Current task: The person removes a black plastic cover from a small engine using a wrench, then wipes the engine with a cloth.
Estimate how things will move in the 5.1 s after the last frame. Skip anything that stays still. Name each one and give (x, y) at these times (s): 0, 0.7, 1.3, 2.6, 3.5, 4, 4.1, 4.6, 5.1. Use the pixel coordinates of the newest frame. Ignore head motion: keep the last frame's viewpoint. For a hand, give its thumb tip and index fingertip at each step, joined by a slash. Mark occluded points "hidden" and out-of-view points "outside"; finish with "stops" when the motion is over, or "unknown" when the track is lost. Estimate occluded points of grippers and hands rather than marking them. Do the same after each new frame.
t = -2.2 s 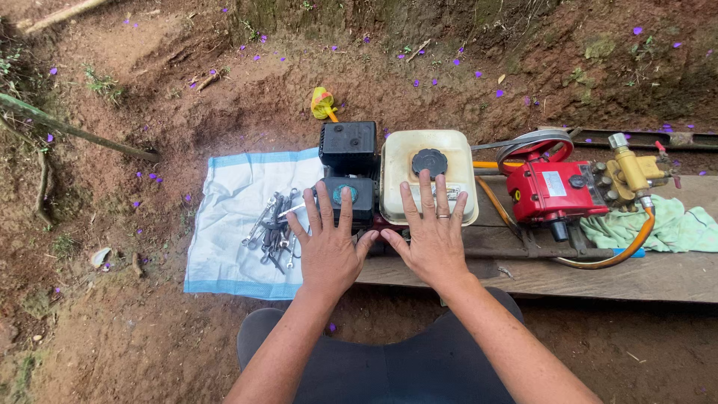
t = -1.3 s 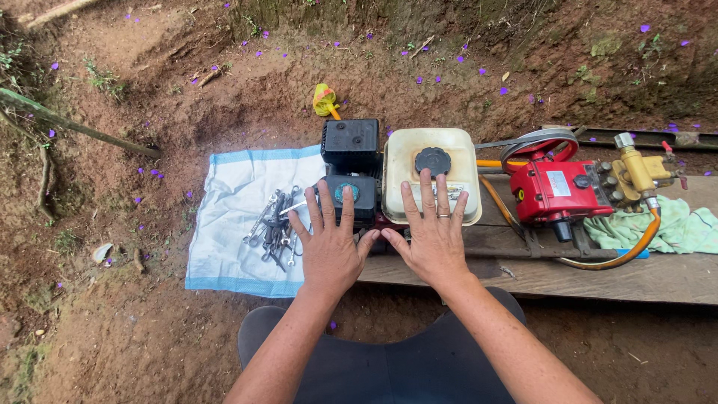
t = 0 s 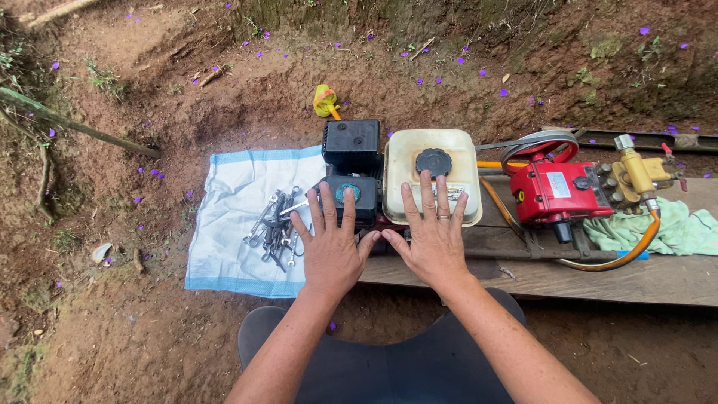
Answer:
small silver wrench: hidden hidden (299, 252) (286, 265) (316, 294) stops
left hand: (377, 234)/(347, 191) (312, 220)/(288, 196) (298, 269)/(299, 269) (289, 273)/(297, 270) (315, 300)/(322, 305) (320, 303)/(324, 308) stops
right hand: (383, 235)/(405, 184) (410, 241)/(411, 195) (398, 252)/(404, 204) (362, 237)/(366, 202) (350, 203)/(350, 194) (347, 201)/(357, 190) (355, 199)/(357, 193) (350, 199)/(357, 190) (353, 199)/(345, 191)

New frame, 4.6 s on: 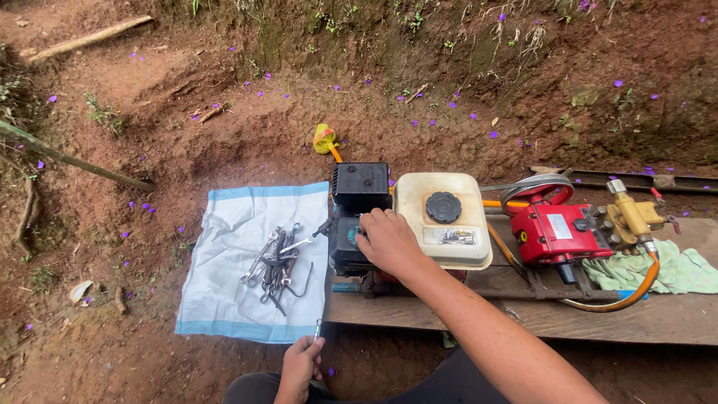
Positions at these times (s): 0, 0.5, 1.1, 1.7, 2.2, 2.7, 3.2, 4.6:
right hand: (359, 237)/(365, 228) (363, 237)/(355, 229) (352, 238)/(374, 235) (356, 242)/(373, 234) (362, 230)/(360, 223) (359, 229)/(351, 226) (365, 237)/(354, 240) (363, 228)/(356, 223)

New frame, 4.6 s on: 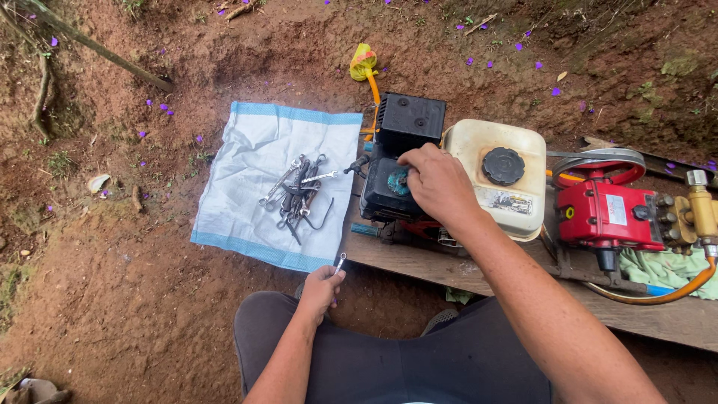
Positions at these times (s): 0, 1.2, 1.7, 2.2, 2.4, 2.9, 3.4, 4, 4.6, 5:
small metal cover nut: (399, 181) (407, 184) (408, 182) (408, 180) (409, 179) (410, 177) (410, 163) hidden hidden hidden
left hand: (343, 272)/(343, 278) (395, 189)/(410, 170) (411, 186)/(392, 176) (410, 189)/(403, 172) (417, 185)/(393, 174) (406, 188)/(406, 176) (413, 163)/(400, 163) (383, 203)/(373, 169) (386, 218)/(383, 154) (383, 221)/(389, 149)
right hand: (411, 169)/(403, 163) (430, 199)/(429, 168) (426, 199)/(427, 169) (422, 198)/(418, 172) (419, 197)/(417, 169) (413, 209)/(420, 164) (408, 223)/(422, 156) stops

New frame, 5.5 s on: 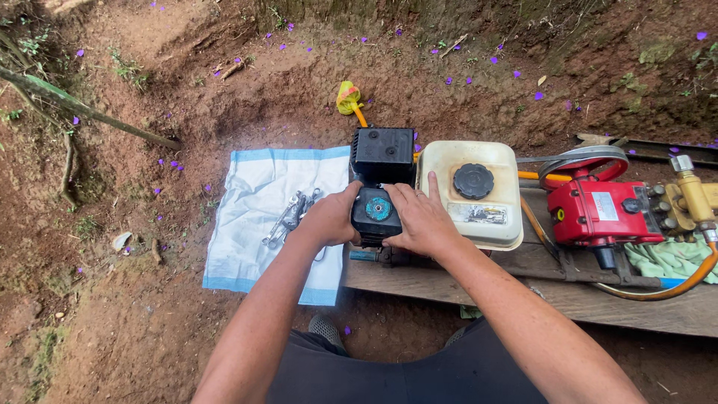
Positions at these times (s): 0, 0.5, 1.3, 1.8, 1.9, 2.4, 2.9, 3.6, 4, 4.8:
black plastic air filter cover with teal sticker: (376, 213) (375, 214) (372, 208) (368, 206) (369, 205) (378, 209) (405, 208) (617, 278) (658, 313) (556, 265)
small silver wrench: hidden hidden hidden hidden hidden hidden hidden hidden (574, 261) (500, 288)
left hand: (357, 243)/(357, 184) (355, 243)/(358, 186) (359, 240)/(357, 180) (358, 238)/(350, 173) (358, 238)/(351, 173) (359, 242)/(358, 177) (383, 242)/(386, 170) (550, 286)/(577, 215) (571, 270)/(573, 258) (492, 294)/(491, 294)
right hand: (385, 248)/(388, 184) (385, 249)/(386, 184) (377, 237)/(372, 189) (376, 231)/(369, 188) (376, 233)/(370, 189) (387, 243)/(378, 182) (410, 243)/(398, 180) (589, 314)/(622, 258) (626, 341)/(671, 300) (538, 295)/(564, 252)

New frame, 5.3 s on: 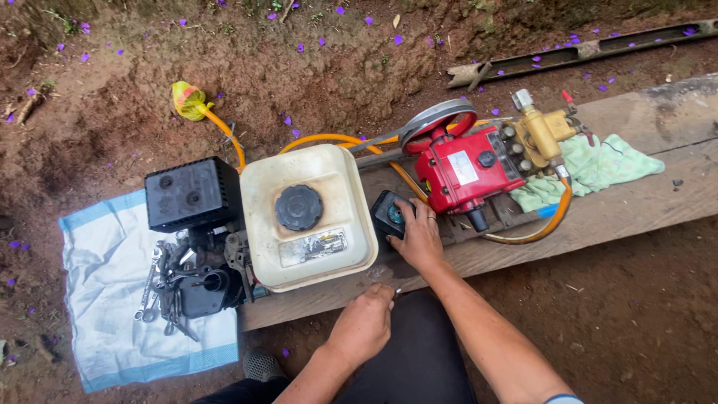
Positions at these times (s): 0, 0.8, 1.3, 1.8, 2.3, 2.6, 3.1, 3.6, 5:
black plastic air filter cover with teal sticker: (392, 214) (402, 206) (419, 214) stops
small silver wrench: (396, 293) (381, 297) (353, 290) (345, 317) (336, 324) (331, 328) (323, 334) (314, 337) (260, 316)
left hand: (387, 307)/(389, 302) (370, 307)/(378, 296) (359, 304)/(367, 279) (337, 332)/(347, 302) (331, 352)/(315, 293) (336, 353)/(328, 291) (314, 352)/(314, 310) (309, 349)/(312, 313) (262, 323)/(268, 314)
right hand: (390, 240)/(400, 201) (397, 228)/(414, 196) (409, 256)/(409, 245) (367, 304)/(339, 302) (340, 340)/(342, 327) (353, 334)/(360, 328) (426, 210)/(428, 214) (429, 199)/(431, 204) (253, 314)/(241, 279)

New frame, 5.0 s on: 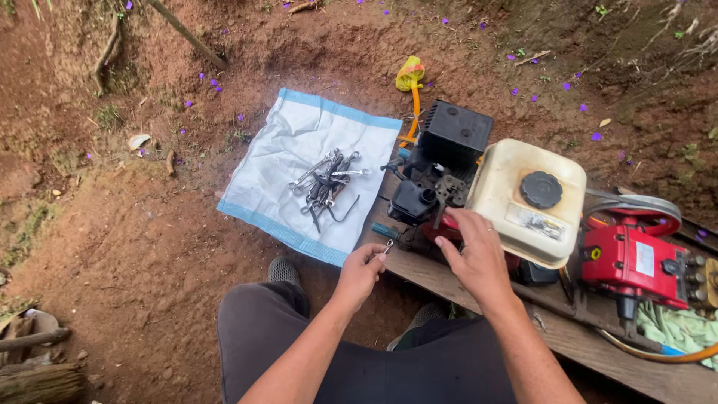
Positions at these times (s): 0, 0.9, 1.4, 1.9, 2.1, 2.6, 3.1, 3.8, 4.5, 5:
small silver wrench: (385, 250) (372, 209) (373, 203) (393, 248) (402, 248) (408, 247) (412, 244) (417, 243) (422, 238) (412, 249)
left hand: (385, 256)/(389, 254) (373, 211)/(373, 207) (369, 208)/(371, 203) (395, 242)/(399, 241) (401, 236)/(405, 236) (401, 234)/(407, 233) (401, 230)/(407, 231) (405, 232)/(411, 232) (408, 230)/(417, 226) (402, 236)/(407, 236)
right hand: (439, 240)/(450, 210) (402, 211)/(414, 169) (400, 216)/(406, 188) (401, 214)/(408, 190) (401, 214)/(408, 190) (401, 214)/(408, 192) stops

